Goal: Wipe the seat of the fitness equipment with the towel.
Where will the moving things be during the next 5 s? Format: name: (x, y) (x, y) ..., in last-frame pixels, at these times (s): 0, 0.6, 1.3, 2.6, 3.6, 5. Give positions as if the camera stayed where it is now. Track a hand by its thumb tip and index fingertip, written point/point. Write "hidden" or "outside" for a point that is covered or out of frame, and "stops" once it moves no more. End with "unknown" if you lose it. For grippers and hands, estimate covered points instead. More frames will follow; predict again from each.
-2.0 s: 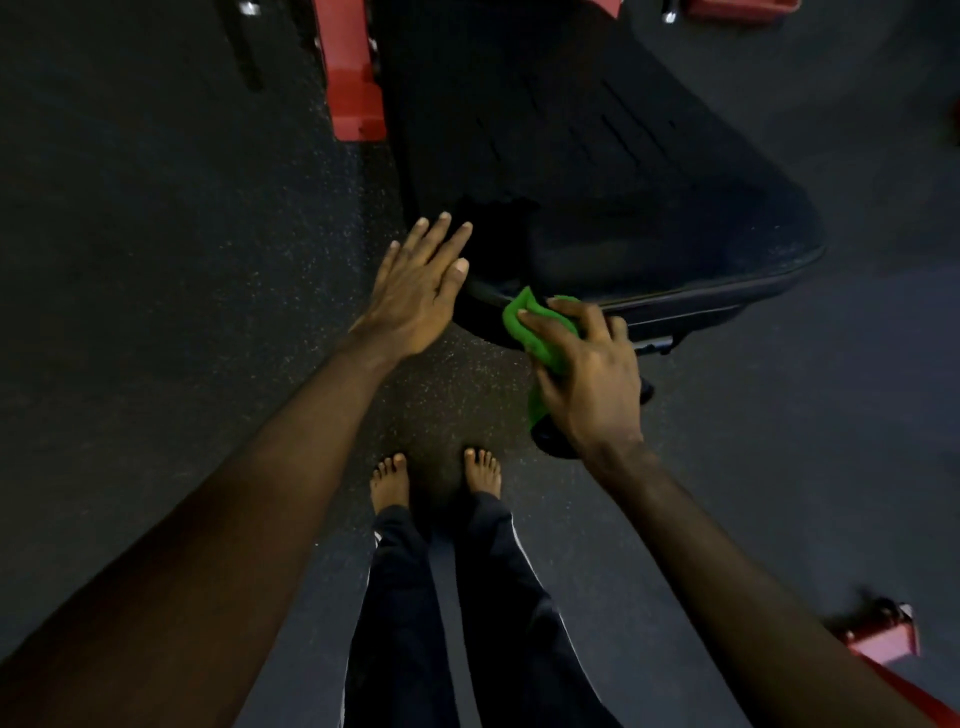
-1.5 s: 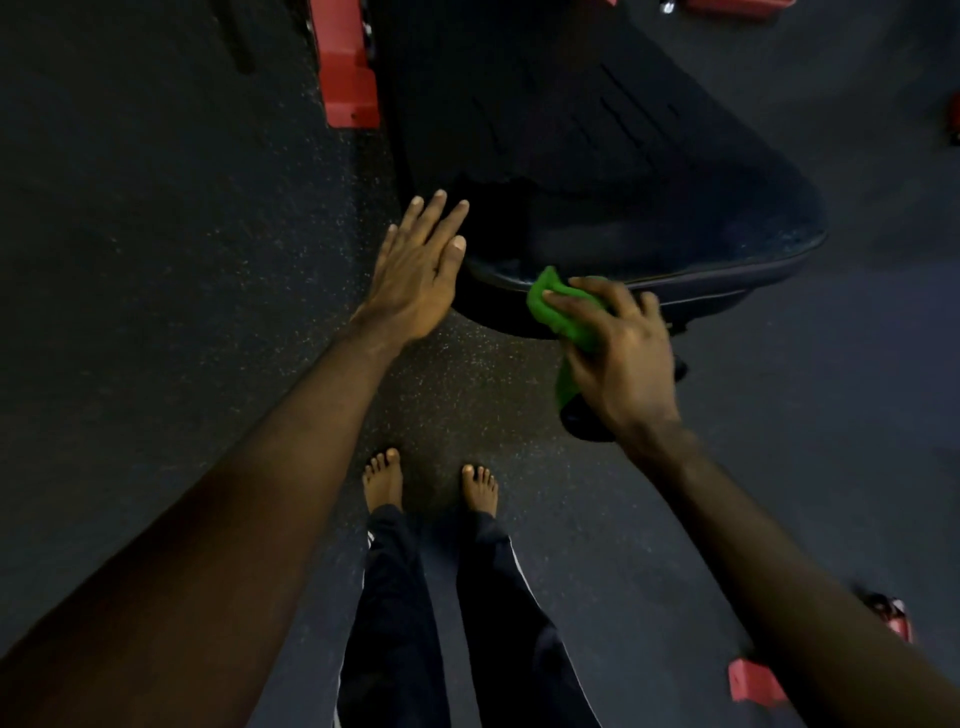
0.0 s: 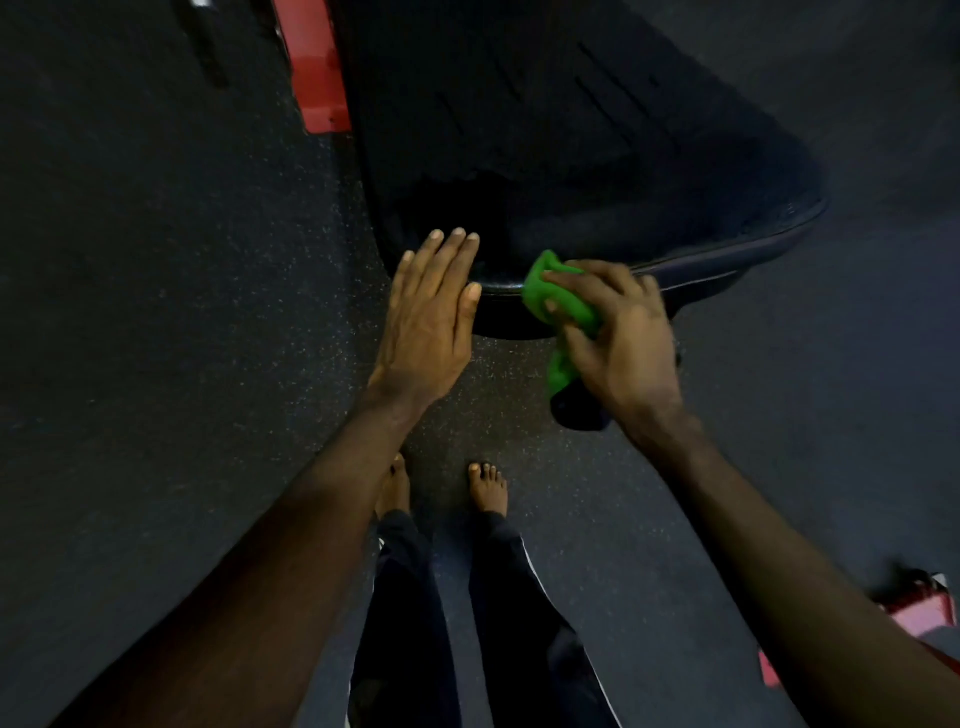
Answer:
green and black towel: (561, 312) (612, 303) (644, 292) (644, 297) (671, 291) (731, 273)
left hand: (466, 282)/(463, 237) (467, 282)/(464, 238) (576, 290)/(574, 241) (573, 291)/(568, 243) (655, 262)/(642, 224) (657, 270)/(647, 224)
right hand: (569, 312)/(564, 271) (618, 304)/(615, 264) (656, 278)/(664, 251) (644, 291)/(651, 254) (687, 284)/(704, 253) (760, 255)/(770, 247)

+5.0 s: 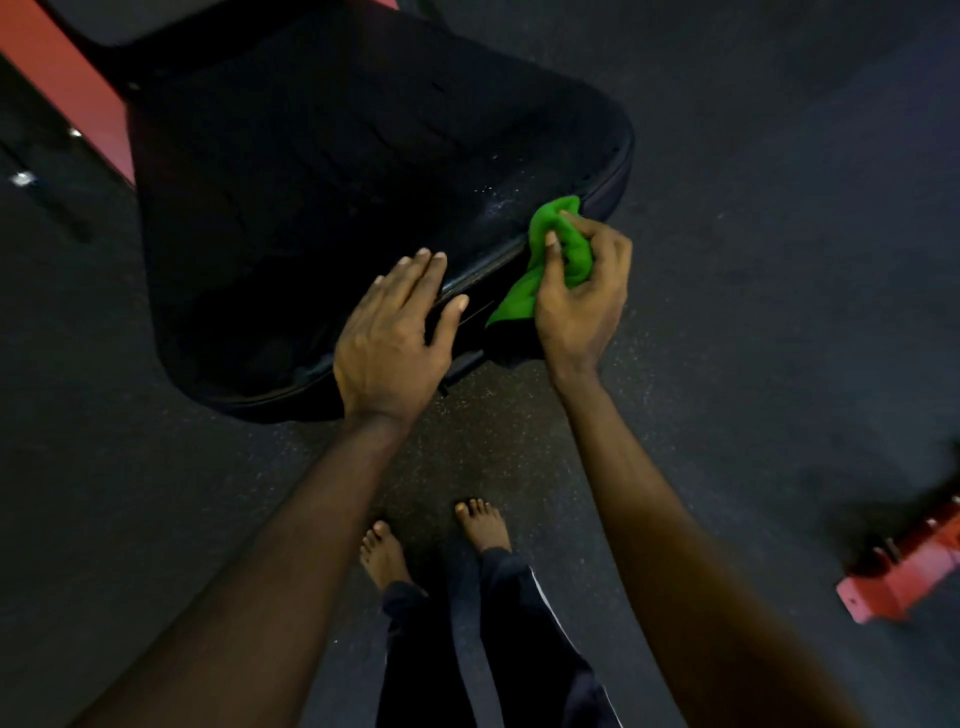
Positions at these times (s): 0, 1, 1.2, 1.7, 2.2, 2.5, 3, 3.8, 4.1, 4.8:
green and black towel: (543, 267) (566, 249) (568, 244) (582, 227) (564, 230) (591, 224) (585, 215) (573, 216) (542, 240) (584, 202)
left hand: (452, 299)/(426, 255) (451, 300)/(427, 255) (450, 299)/(427, 254) (452, 289)/(425, 252) (494, 269)/(473, 222) stops
right hand: (559, 240)/(571, 225) (583, 216)/(593, 202) (562, 225)/(574, 206) (595, 192)/(603, 175) (559, 216)/(570, 189) (595, 193)/(602, 170) (582, 173)/(592, 155) (568, 175)/(569, 154) (518, 207)/(516, 189) (581, 166)/(585, 143)

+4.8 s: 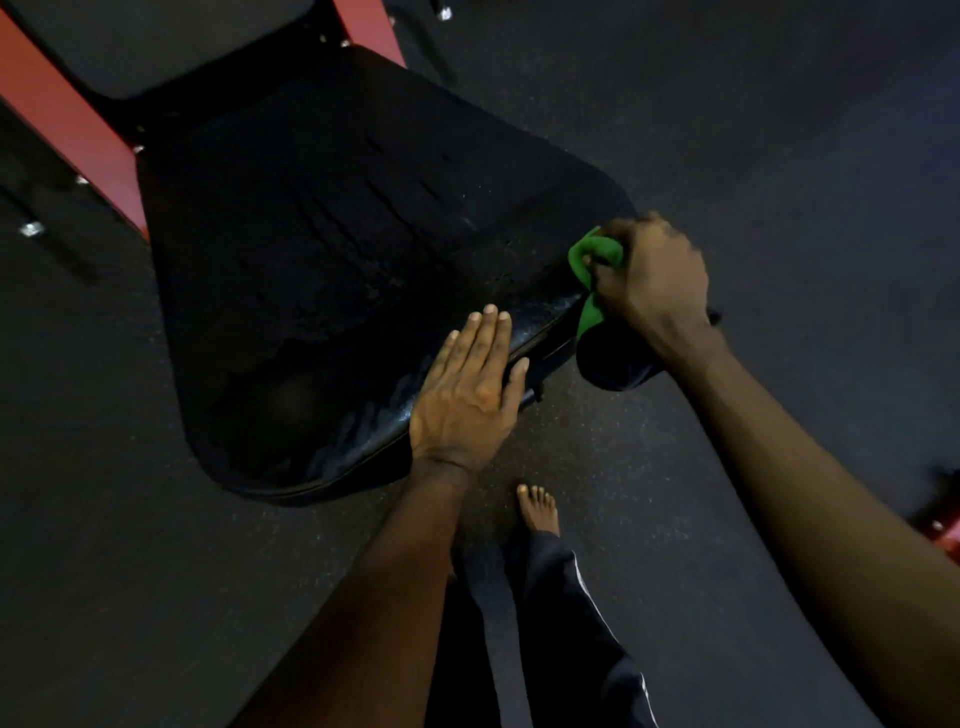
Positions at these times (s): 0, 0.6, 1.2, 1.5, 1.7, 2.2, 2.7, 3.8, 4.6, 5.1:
green and black towel: (594, 293) (593, 320) (621, 322) (638, 272) (635, 302) (645, 282) (648, 234) (615, 244) (579, 248) (571, 237)
left hand: (514, 362)/(490, 316) (540, 347)/(505, 299) (570, 322)/(550, 274) (571, 323)/(549, 275) (569, 331)/(546, 276) (565, 333)/(543, 276) (565, 331)/(543, 274) (571, 332)/(544, 271) (516, 372)/(465, 298) (515, 372)/(460, 305)
right hand: (592, 263)/(594, 238) (587, 295)/(589, 269) (630, 289)/(634, 275) (652, 231)/(651, 225) (644, 262)/(642, 259) (645, 248)/(643, 242) (641, 184)/(642, 186) (610, 208)/(605, 183) (573, 215)/(591, 182) (559, 210)/(577, 179)

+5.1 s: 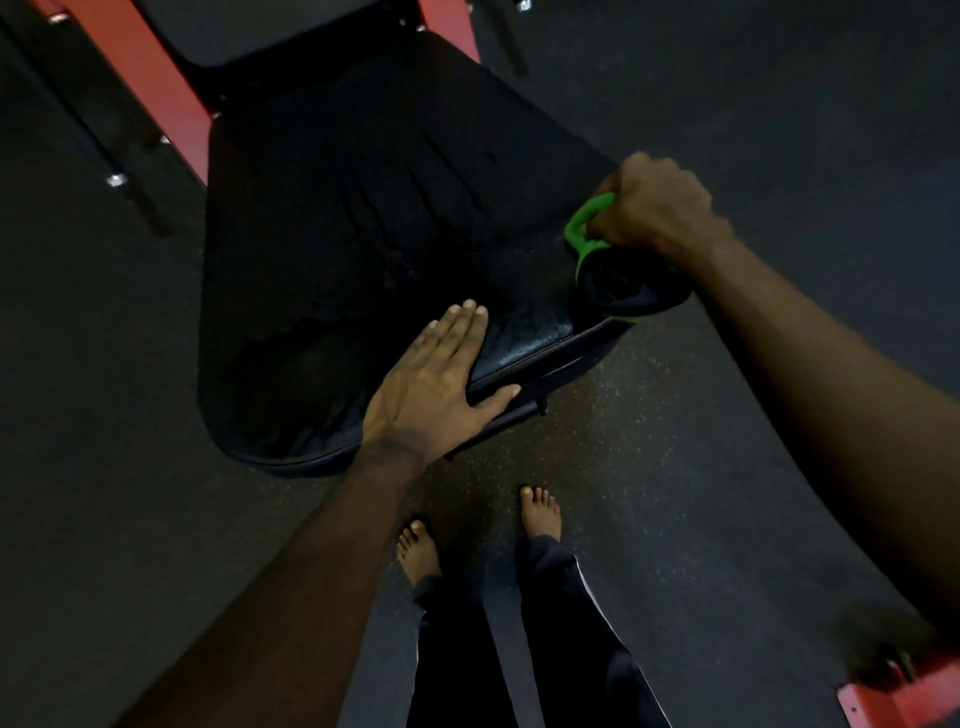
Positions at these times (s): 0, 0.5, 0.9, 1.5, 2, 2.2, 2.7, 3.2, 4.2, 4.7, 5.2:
green and black towel: (597, 252) (575, 265) (552, 334) (569, 357) (535, 375) (610, 318) (601, 309) (586, 263) (501, 276) (505, 259) (535, 241)
left hand: (511, 384)/(470, 307) (511, 384)/(470, 310) (512, 384)/(467, 305) (493, 388)/(447, 301) (491, 389)/(447, 307) (492, 389)/(446, 305) (491, 388)/(444, 305) (489, 387)/(442, 309) (490, 385)/(445, 310) (490, 377)/(444, 306) (549, 346)/(488, 273)
right hand: (587, 223)/(614, 192) (568, 231)/(590, 200) (537, 284)/(544, 259) (559, 301)/(557, 284) (513, 324)/(508, 304) (603, 271)/(604, 255) (586, 268)/(592, 245) (567, 229)/(583, 209) (495, 294)/(492, 249) (514, 260)/(502, 231) (540, 255)/(522, 223)

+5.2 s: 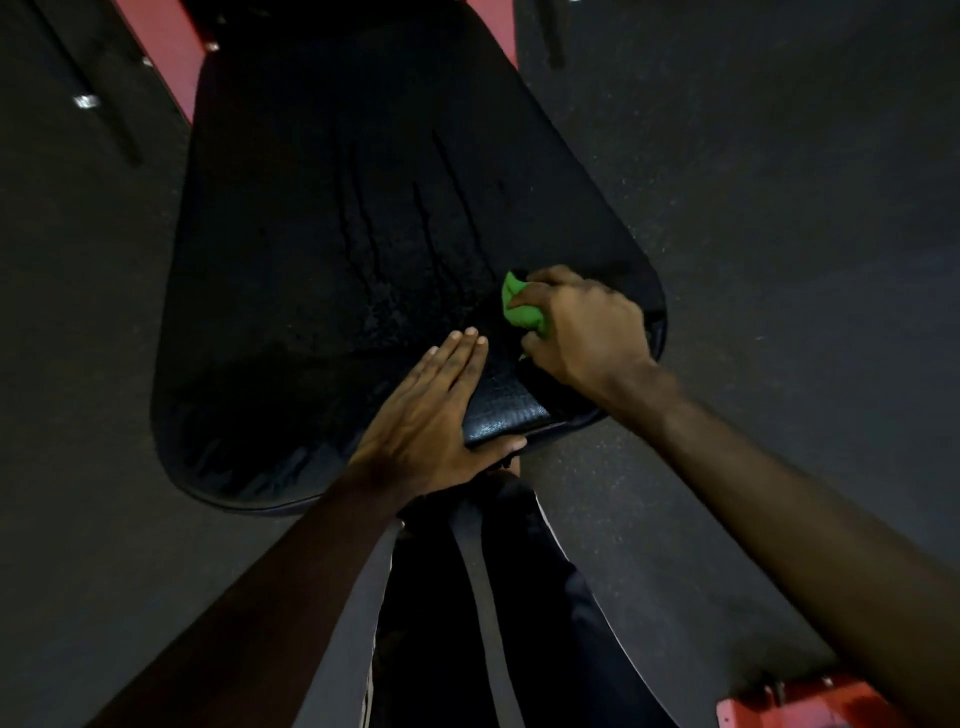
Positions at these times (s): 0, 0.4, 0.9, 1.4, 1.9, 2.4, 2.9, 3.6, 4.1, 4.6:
green and black towel: (528, 315) (515, 305) (567, 281) (553, 284) (507, 270) (469, 268) (529, 237) (410, 307) (428, 297) (401, 305)
left hand: (520, 435)/(475, 336) (519, 435)/(474, 335) (519, 430)/(475, 337) (519, 429)/(475, 336) (489, 424)/(449, 334) (469, 414)/(430, 333) (466, 409)/(425, 329) (414, 384)/(375, 318) (414, 384)/(375, 320) (346, 385)/(300, 326)
right hand: (531, 332)/(519, 292) (512, 326)/(509, 289) (554, 307)/(557, 274) (550, 301)/(550, 271) (497, 290)/(500, 262) (472, 278)/(479, 251) (510, 253)/(518, 229) (408, 322)/(404, 291) (432, 315)/(425, 286) (401, 317)/(396, 290)

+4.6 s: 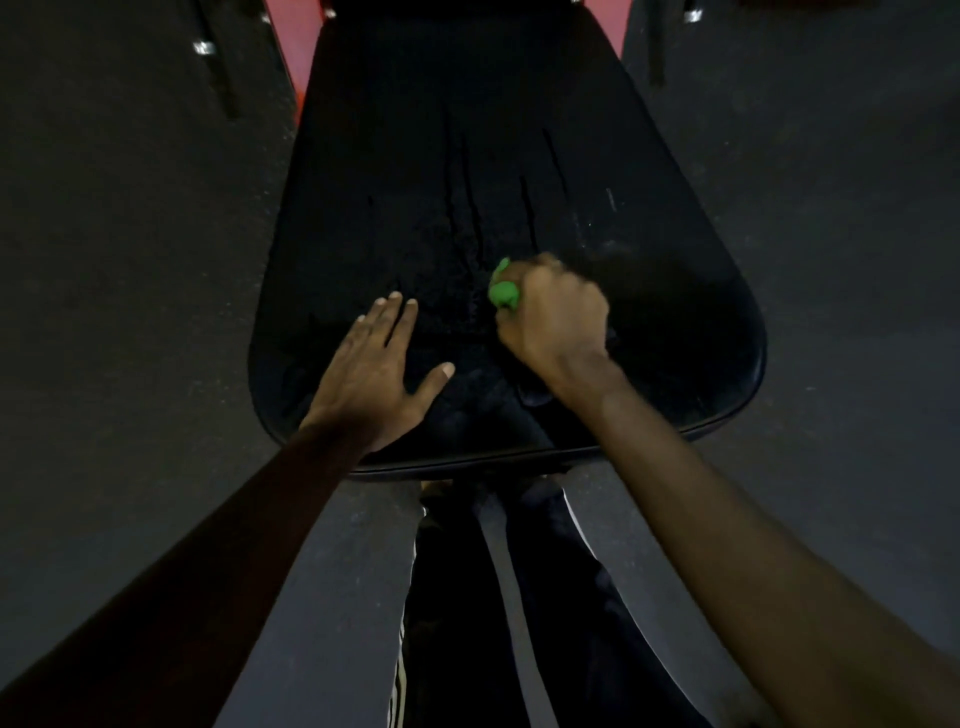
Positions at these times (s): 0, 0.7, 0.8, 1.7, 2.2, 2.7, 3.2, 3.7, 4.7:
green and black towel: (509, 296) (458, 313) (522, 281) (449, 288) (493, 282) (516, 291) (566, 310) (473, 331) (456, 362)
left hand: (447, 365)/(404, 300) (442, 363)/(406, 297) (444, 361)/(405, 295) (378, 354)/(362, 293) (374, 345)/(358, 288) (368, 349)/(359, 288) (357, 344)/(358, 290) stops
right hand: (508, 308)/(505, 281) (471, 320)/(462, 290) (519, 287)/(521, 263) (436, 304)/(442, 273) (482, 294)/(504, 271) (495, 303)/(519, 278) (555, 319)/(575, 286) (481, 342)/(495, 306) (450, 381)/(474, 345)

